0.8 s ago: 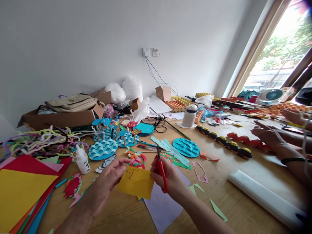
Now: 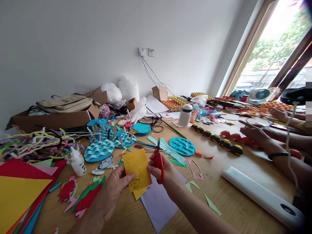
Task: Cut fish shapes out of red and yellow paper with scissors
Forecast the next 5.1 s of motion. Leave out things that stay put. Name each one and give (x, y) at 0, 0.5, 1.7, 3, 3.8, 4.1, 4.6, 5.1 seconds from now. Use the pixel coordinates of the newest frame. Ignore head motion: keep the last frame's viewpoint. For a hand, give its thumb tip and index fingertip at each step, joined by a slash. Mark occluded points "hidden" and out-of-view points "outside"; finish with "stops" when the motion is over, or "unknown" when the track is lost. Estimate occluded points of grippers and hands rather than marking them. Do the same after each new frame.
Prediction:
red-handled scissors: (158, 159) (149, 157) (138, 190) (136, 190) (151, 165) (144, 179) (137, 190) (135, 190)
larger yellow paper with fish drawing: (136, 169) (119, 159) (106, 164) (106, 167) (121, 170) (111, 169) (106, 168) (105, 168)
left hand: (138, 171)/(138, 163) (131, 165)/(129, 162) (123, 164)/(123, 176) (125, 164)/(126, 175) (136, 172)/(131, 174) (129, 167)/(126, 173) (125, 165)/(123, 171) (123, 164)/(122, 165)
right hand: (148, 169)/(151, 162) (136, 165)/(142, 159) (128, 183)/(133, 197) (126, 187)/(132, 200) (140, 176)/(145, 169) (133, 178)/(137, 183) (126, 187)/(135, 198) (125, 189)/(134, 201)

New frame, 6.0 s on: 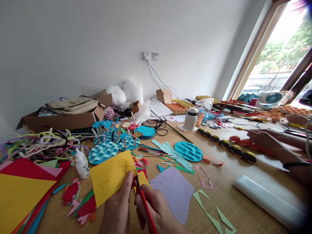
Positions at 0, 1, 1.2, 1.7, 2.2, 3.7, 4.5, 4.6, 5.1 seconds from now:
larger yellow paper with fish drawing: (112, 175) (113, 175) (113, 175) (115, 174) (116, 173) (116, 168) stops
left hand: (131, 175)/(129, 170) (131, 174)/(131, 172) (132, 173)/(131, 171) (130, 173)/(128, 168) (131, 170)/(128, 163) (131, 169)/(136, 167) (133, 171)/(134, 162) stops
right hand: (133, 192)/(138, 207) (133, 191)/(138, 209) (133, 193)/(138, 210) (134, 191)/(139, 207) (133, 191)/(141, 206) (134, 194)/(144, 207) (138, 196)/(144, 206) stops

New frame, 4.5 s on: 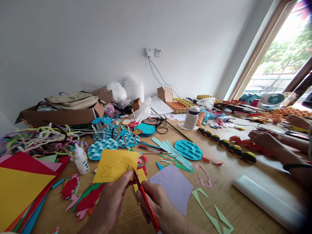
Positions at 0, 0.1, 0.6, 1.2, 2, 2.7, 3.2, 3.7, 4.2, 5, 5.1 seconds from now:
right hand: (137, 193)/(143, 203) (138, 192)/(143, 203) (136, 193)/(143, 203) (136, 193)/(141, 204) (132, 187)/(140, 205) (133, 193)/(144, 206) (135, 195)/(143, 205) stops

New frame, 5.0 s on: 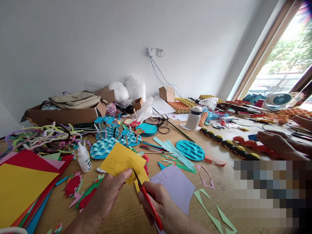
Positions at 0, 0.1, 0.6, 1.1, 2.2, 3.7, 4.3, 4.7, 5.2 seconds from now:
larger yellow paper with fish drawing: (123, 162) (123, 162) (123, 162) (124, 163) (125, 164) (127, 165) stops
left hand: (132, 165)/(133, 153) (132, 165)/(133, 154) (133, 166)/(135, 155) (132, 166)/(135, 156) (133, 169)/(134, 156) (132, 164)/(132, 154) (134, 167)/(134, 159) (135, 166)/(138, 159) (135, 167)/(134, 158)
right hand: (138, 193)/(144, 204) (138, 194)/(144, 204) (136, 192)/(144, 204) (138, 193)/(144, 204) (136, 193)/(145, 204) (134, 191)/(142, 205) (138, 187)/(139, 206) stops

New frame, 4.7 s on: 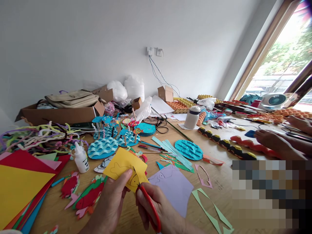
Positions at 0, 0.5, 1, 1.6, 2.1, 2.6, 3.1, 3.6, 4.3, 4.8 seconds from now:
larger yellow paper with fish drawing: (126, 167) (125, 167) (127, 168) (127, 169) (127, 168) (127, 168) (126, 167) (126, 167) (117, 158) (123, 164)
left hand: (133, 167)/(136, 159) (133, 167)/(132, 158) (134, 168)/(132, 157) (134, 168)/(131, 156) (134, 168)/(133, 158) (134, 170)/(134, 160) (133, 170)/(132, 158) (132, 166)/(130, 154) (126, 160)/(124, 160) (129, 166)/(128, 163)
right hand: (136, 186)/(138, 205) (134, 186)/(140, 204) (134, 184)/(140, 203) (136, 184)/(139, 203) (135, 184)/(140, 204) (134, 186)/(140, 205) (131, 188)/(140, 203) (134, 190)/(139, 206) (137, 189)/(144, 208) (134, 187)/(140, 205)

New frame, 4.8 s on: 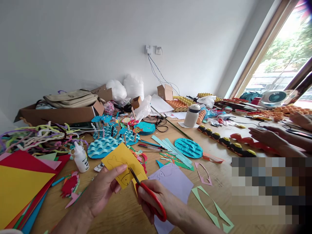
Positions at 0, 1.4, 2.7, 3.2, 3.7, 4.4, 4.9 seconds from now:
red-handled scissors: (143, 188) (145, 188) (144, 190) (145, 190) (143, 188) (154, 173) (160, 166)
larger yellow paper with fish drawing: (122, 163) (128, 167) (128, 168) (128, 167) (125, 165) (136, 178) (144, 167)
left hand: (129, 164)/(128, 162) (133, 168)/(137, 158) (132, 167)/(134, 154) (131, 168)/(134, 155) (130, 163)/(131, 152) (142, 178)/(143, 175) (144, 174)/(141, 180)
right hand: (134, 185)/(140, 203) (136, 187)/(140, 201) (134, 189)/(140, 202) (133, 188)/(141, 203) (134, 188)/(141, 204) (143, 183)/(146, 172) (148, 171)/(151, 164)

